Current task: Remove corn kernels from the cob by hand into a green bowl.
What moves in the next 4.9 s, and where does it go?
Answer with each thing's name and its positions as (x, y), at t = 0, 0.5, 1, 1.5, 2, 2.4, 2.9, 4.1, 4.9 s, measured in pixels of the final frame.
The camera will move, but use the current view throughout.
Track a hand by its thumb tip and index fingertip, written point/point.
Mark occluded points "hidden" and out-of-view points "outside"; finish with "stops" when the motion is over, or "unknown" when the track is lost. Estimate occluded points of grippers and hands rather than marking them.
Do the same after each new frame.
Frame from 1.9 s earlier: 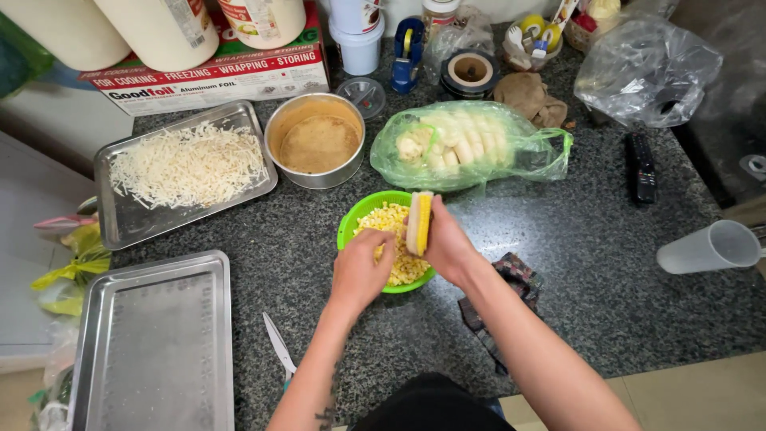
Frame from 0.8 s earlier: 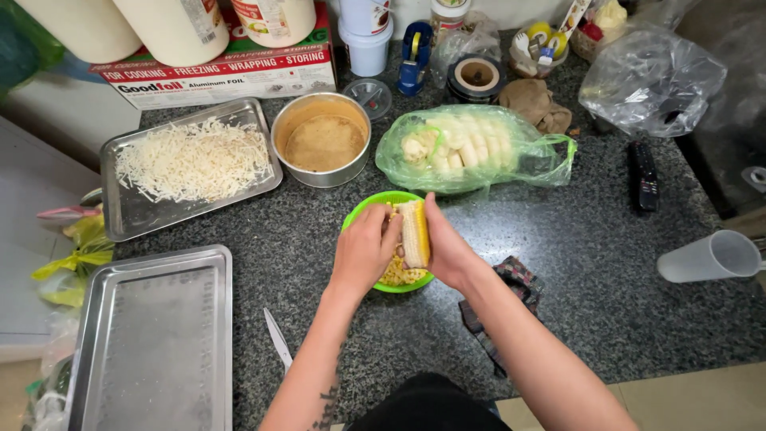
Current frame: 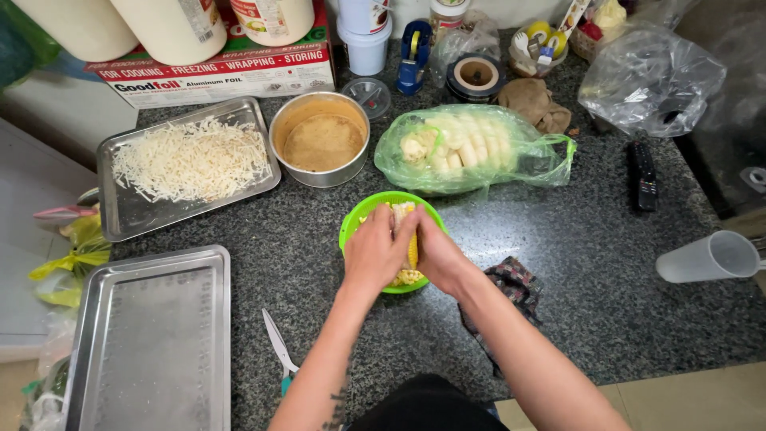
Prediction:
yellow corn cob piece: (408, 235) (412, 233) (415, 234) (422, 226) (417, 231) (420, 231) (423, 224) (435, 220) (432, 222)
left hand: (415, 214)/(394, 233) (401, 210)/(396, 223) (403, 220)/(391, 229) (393, 229)/(396, 219) (402, 228)/(403, 219) (394, 227)/(395, 232) (422, 216)/(412, 226) (403, 225)/(413, 217) (385, 234)/(394, 223)
right hand: (420, 200)/(389, 210) (417, 200)/(390, 211) (414, 199)/(394, 214) (412, 206)/(405, 210) (407, 208)/(400, 214) (432, 190)/(402, 207) (434, 196)/(406, 202) (416, 219)/(421, 206) (407, 222)/(423, 211)

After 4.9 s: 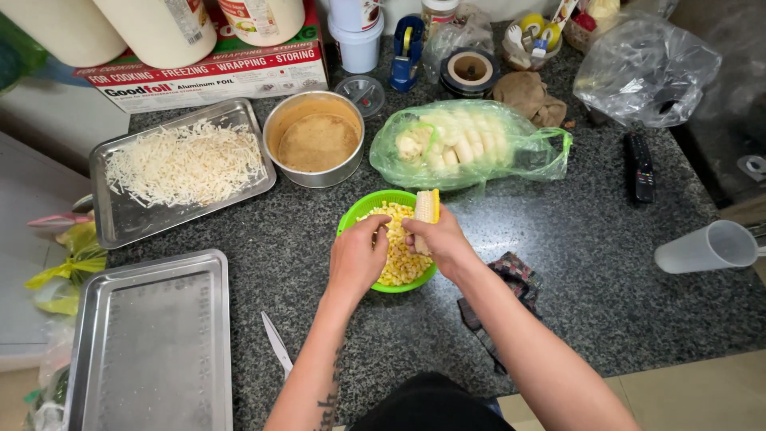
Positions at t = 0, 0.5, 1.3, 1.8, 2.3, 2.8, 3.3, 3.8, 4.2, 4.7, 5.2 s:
left hand: (379, 234)/(387, 223) (387, 224)/(390, 230) (399, 217)/(392, 226) (400, 227)/(398, 217) (391, 231)/(392, 222) (390, 232)/(390, 225) (393, 240)/(397, 229) (384, 238)/(387, 235) (425, 241)/(398, 240) (409, 236)/(400, 240) (411, 235)/(410, 226)
right hand: (400, 222)/(416, 211) (438, 181)/(408, 204) (423, 186)/(391, 196) (402, 205)/(410, 197) (396, 224)/(409, 209) (396, 232)/(406, 217) (393, 229)/(405, 216) (423, 197)/(410, 222) (420, 191)/(398, 206) (419, 194)/(394, 205) (421, 187)/(398, 197)

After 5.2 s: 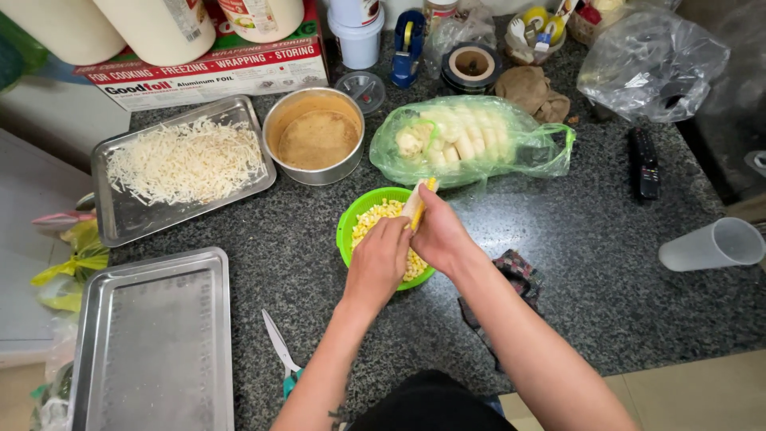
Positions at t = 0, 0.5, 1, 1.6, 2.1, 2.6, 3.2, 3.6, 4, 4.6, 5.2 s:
yellow corn cob piece: (416, 208) (415, 215) (418, 218) (406, 224) (403, 225) (418, 216) (413, 220) (399, 223) (402, 221) (416, 217) (405, 221)
left hand: (409, 231)/(409, 222) (386, 225)/(394, 217) (379, 225)/(384, 217) (384, 203)/(382, 221) (381, 200)/(384, 218) (390, 220)/(399, 214) (381, 228)/(388, 224) (396, 206)/(385, 226) (386, 205)/(387, 221) (384, 226)/(392, 213) (389, 215)/(385, 230)
right hand: (420, 184)/(397, 194) (389, 222)/(405, 200) (391, 221)/(407, 206) (409, 202)/(402, 196) (404, 197)/(400, 198) (396, 212)/(405, 204) (400, 202)/(406, 207) (397, 196)/(391, 192) (406, 191)/(391, 205) (395, 218)/(405, 204) (406, 190)/(393, 205)

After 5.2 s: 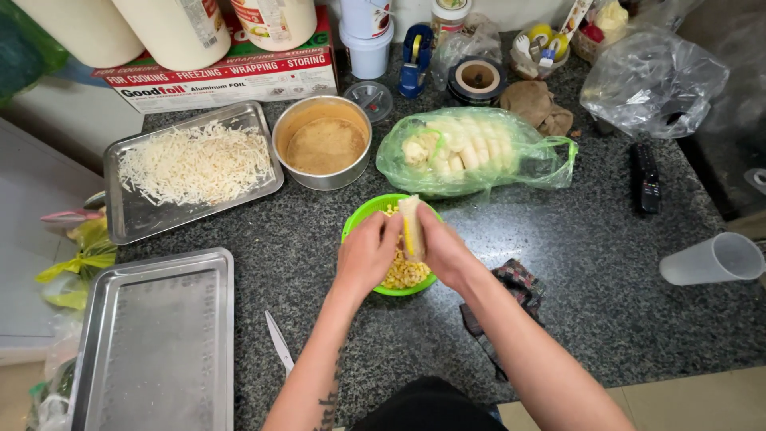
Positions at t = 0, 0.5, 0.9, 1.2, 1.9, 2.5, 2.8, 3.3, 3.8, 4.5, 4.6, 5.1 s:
left hand: (396, 222)/(392, 237) (404, 212)/(401, 230) (401, 225)/(409, 219) (400, 234)/(408, 225) (386, 235)/(391, 226) (405, 222)/(402, 240) (396, 219)/(395, 223) (388, 229)/(397, 222) (390, 238)/(396, 231) (406, 224)/(402, 239) (406, 224)/(399, 239) (390, 225)/(398, 219)
right hand: (414, 197)/(401, 212) (423, 196)/(409, 200) (403, 218)/(405, 212) (402, 223)/(412, 210) (406, 209)/(410, 216) (424, 193)/(402, 208) (408, 205)/(400, 212) (418, 205)/(410, 218) (421, 192)/(404, 212) (423, 191)/(401, 202) (424, 190)/(401, 203) (403, 220)/(414, 211)

